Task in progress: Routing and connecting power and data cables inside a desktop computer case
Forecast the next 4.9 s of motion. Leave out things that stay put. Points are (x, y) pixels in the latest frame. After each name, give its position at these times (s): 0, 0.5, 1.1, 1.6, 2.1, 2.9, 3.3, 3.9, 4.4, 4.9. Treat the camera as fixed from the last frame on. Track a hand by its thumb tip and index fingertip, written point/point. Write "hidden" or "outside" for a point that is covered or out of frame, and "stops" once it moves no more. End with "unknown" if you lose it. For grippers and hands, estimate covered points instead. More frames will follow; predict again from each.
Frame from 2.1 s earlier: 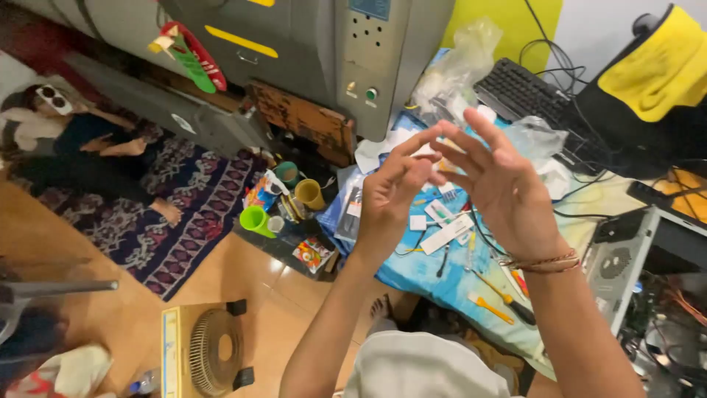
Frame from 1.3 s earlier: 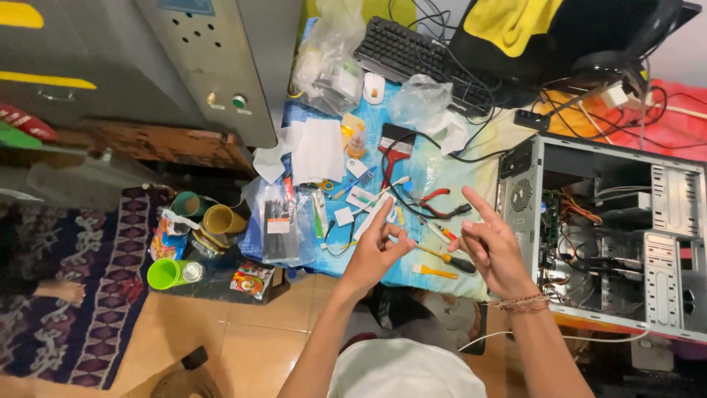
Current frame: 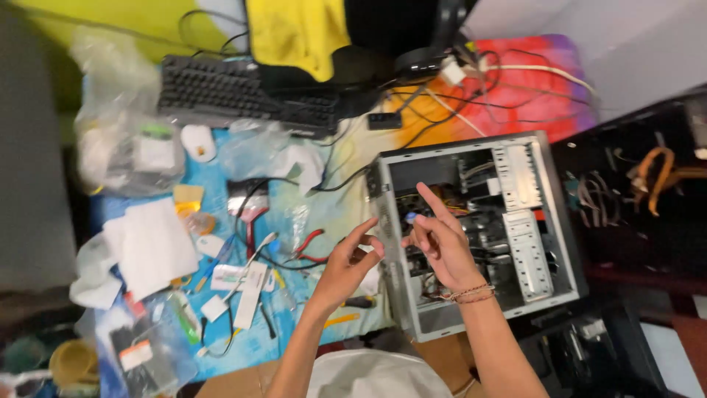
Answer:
translucent plastic bag of parts and yellow cable: (127, 133) (127, 133) (127, 133) (127, 133) (117, 131) (142, 141) (143, 155) (122, 156) (124, 170) (111, 175)
left hand: (379, 255)/(378, 220) (534, 195)/(516, 163) (508, 188)/(489, 157) (300, 229)/(290, 209) (163, 166)/(155, 152) (175, 179)/(172, 175) (165, 187)/(135, 166) (130, 180)/(96, 171) (83, 195)/(76, 173) (86, 216)/(37, 165)
right hand: (419, 218)/(419, 186) (549, 178)/(545, 156) (528, 161)/(516, 136) (336, 171)/(324, 144) (233, 151)/(232, 134) (194, 143)/(196, 127) (182, 169)/(177, 154) (144, 213)/(153, 212) (142, 182)/(142, 172) (164, 214)/(171, 214)

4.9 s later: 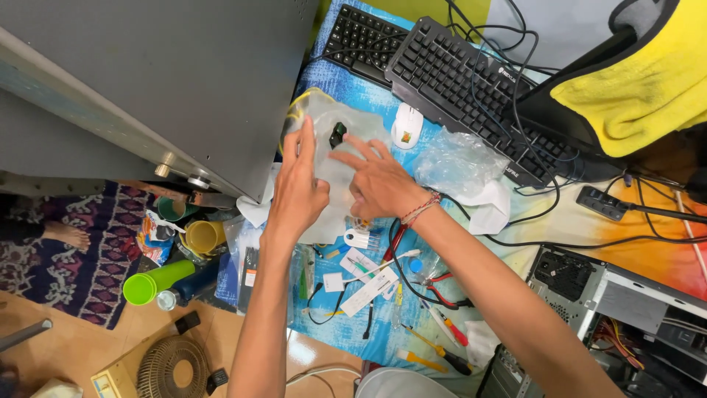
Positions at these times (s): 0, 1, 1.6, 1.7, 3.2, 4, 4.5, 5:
translucent plastic bag of parts and yellow cable: (335, 138) (336, 131) (336, 135) (335, 135) (352, 139) (341, 137) (339, 141) (342, 145)
left hand: (315, 187)/(306, 120) (304, 162)/(311, 148) (327, 151)/(313, 151) (323, 149)/(311, 150) (317, 152)/(311, 143) (329, 151)/(309, 147) (318, 167)/(314, 151) (320, 173)/(321, 151)
right hand: (360, 204)/(362, 203) (341, 161)/(335, 149) (349, 154)/(362, 156) (347, 153)/(360, 156) (380, 176)/(386, 159) (374, 175)/(354, 150) (363, 175)/(330, 148) (368, 184)/(341, 171)

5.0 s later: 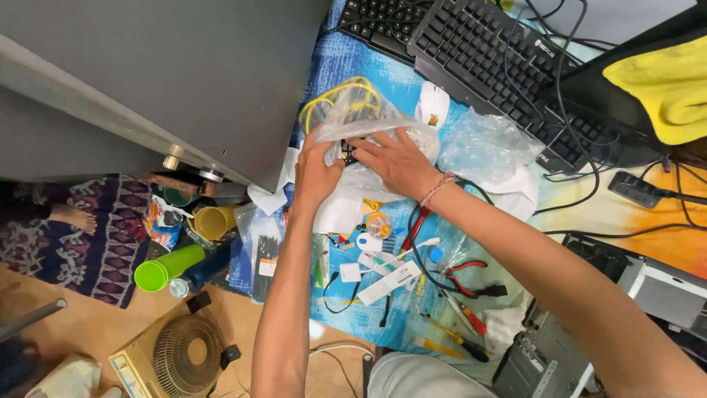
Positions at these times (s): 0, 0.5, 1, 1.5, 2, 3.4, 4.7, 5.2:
translucent plastic bag of parts and yellow cable: (359, 127) (370, 133) (376, 136) (382, 138) (402, 150) stops
black SATA data cable: (348, 303) (348, 303) (348, 303) (348, 303) (348, 303) (380, 330) (449, 385) (382, 333)
long white label strip: (389, 283) (389, 283) (389, 283) (389, 283) (389, 283) (389, 283) (435, 316) (390, 283)
left hand: (340, 159)/(339, 135) (360, 170)/(346, 150) (377, 181)/(362, 159) (369, 185)/(383, 161) (333, 255)/(334, 235) (372, 345)/(374, 337) outside/(450, 381) (352, 282)/(342, 262)
right hand: (390, 171)/(362, 157) (402, 194)/(382, 159) (412, 195)/(399, 165) (409, 172)/(402, 142) (433, 215)/(429, 205) (446, 339)/(437, 330) (460, 375)/(450, 372) (395, 296)/(390, 298)

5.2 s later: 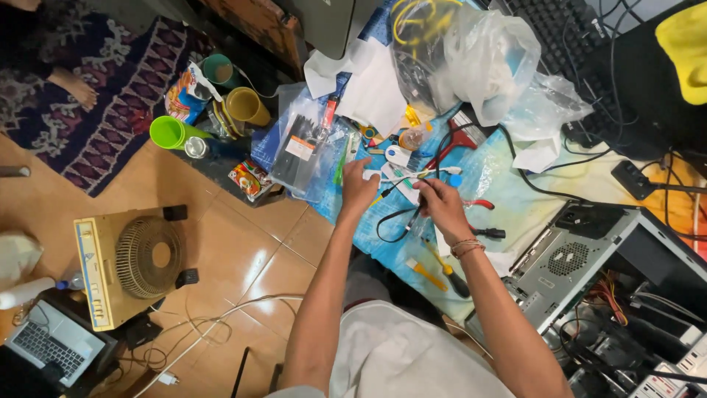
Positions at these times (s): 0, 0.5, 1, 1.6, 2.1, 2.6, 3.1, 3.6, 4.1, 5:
black SATA data cable: (395, 221) (398, 203) (413, 197) (421, 208) (468, 227) (489, 234) (501, 251) (517, 252) (534, 243) (700, 353)
long white label strip: (409, 190) (408, 185) hidden hidden hidden hidden hidden hidden (428, 220) (428, 220)
thin black wire with white tag: hidden hidden hidden hidden hidden (473, 226) (494, 228) (517, 238) (510, 223) (497, 196)
left hand: (376, 176)/(371, 158) (386, 160)/(368, 141) (406, 175)/(388, 157) (421, 232)/(422, 213) (425, 220)/(418, 214) (461, 215)/(463, 209) (486, 225)/(489, 225) (512, 245)/(508, 232) (528, 250)/(520, 239) (666, 353)/(706, 332)
right hand: (422, 185)/(414, 189) (423, 171)/(416, 175) (433, 178)/(424, 182) (412, 188)/(410, 201) (447, 235)/(447, 235) (524, 237)/(503, 248) (555, 252)/(532, 252) (567, 272)/(551, 258) (550, 265)/(546, 248) (682, 351)/(669, 334)

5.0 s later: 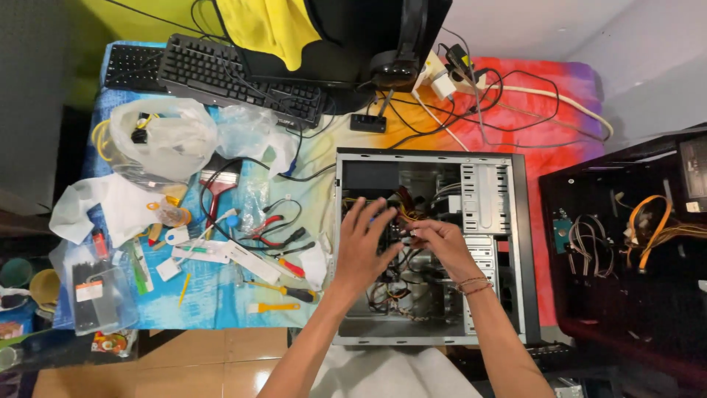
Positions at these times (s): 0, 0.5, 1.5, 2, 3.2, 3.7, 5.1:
black SATA data cable: (400, 227) (424, 230) (426, 234) (425, 234) (420, 238) stops
left hand: (399, 241)/(393, 209) (422, 214)/(425, 210) (421, 220)/(430, 204) (425, 211)/(429, 207) stops
right hand: (415, 229)/(406, 223) (472, 203)/(458, 191) (461, 192)/(447, 190) stops

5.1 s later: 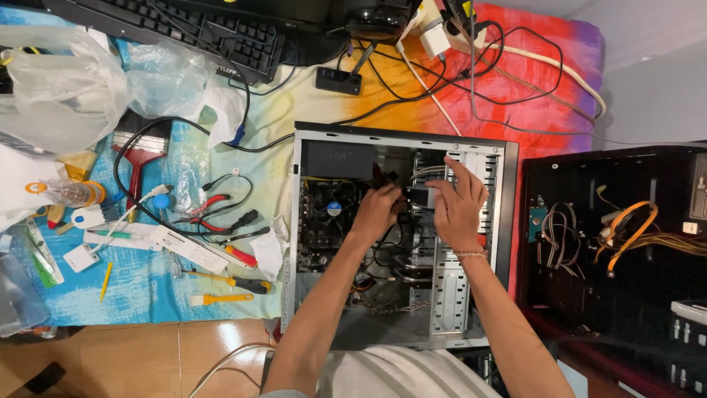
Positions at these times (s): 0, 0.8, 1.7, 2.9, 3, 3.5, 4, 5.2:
black SATA data cable: (391, 234) (395, 233) (389, 231) (387, 227) (389, 229) (407, 245) (398, 251) (393, 241)
left hand: (397, 201)/(399, 202) (402, 206)/(409, 194) (377, 219)/(371, 202) (351, 231)/(352, 223) (352, 232)/(354, 227) (387, 267)/(383, 270) (348, 273)/(365, 278) (350, 286)/(365, 268)
right hand: (444, 189)/(428, 188) (444, 190)/(428, 189) (435, 198)/(425, 189) (425, 239)/(419, 241) (425, 240)/(416, 245) (438, 238)/(422, 238) (431, 244)/(422, 236) (423, 256)/(421, 251)

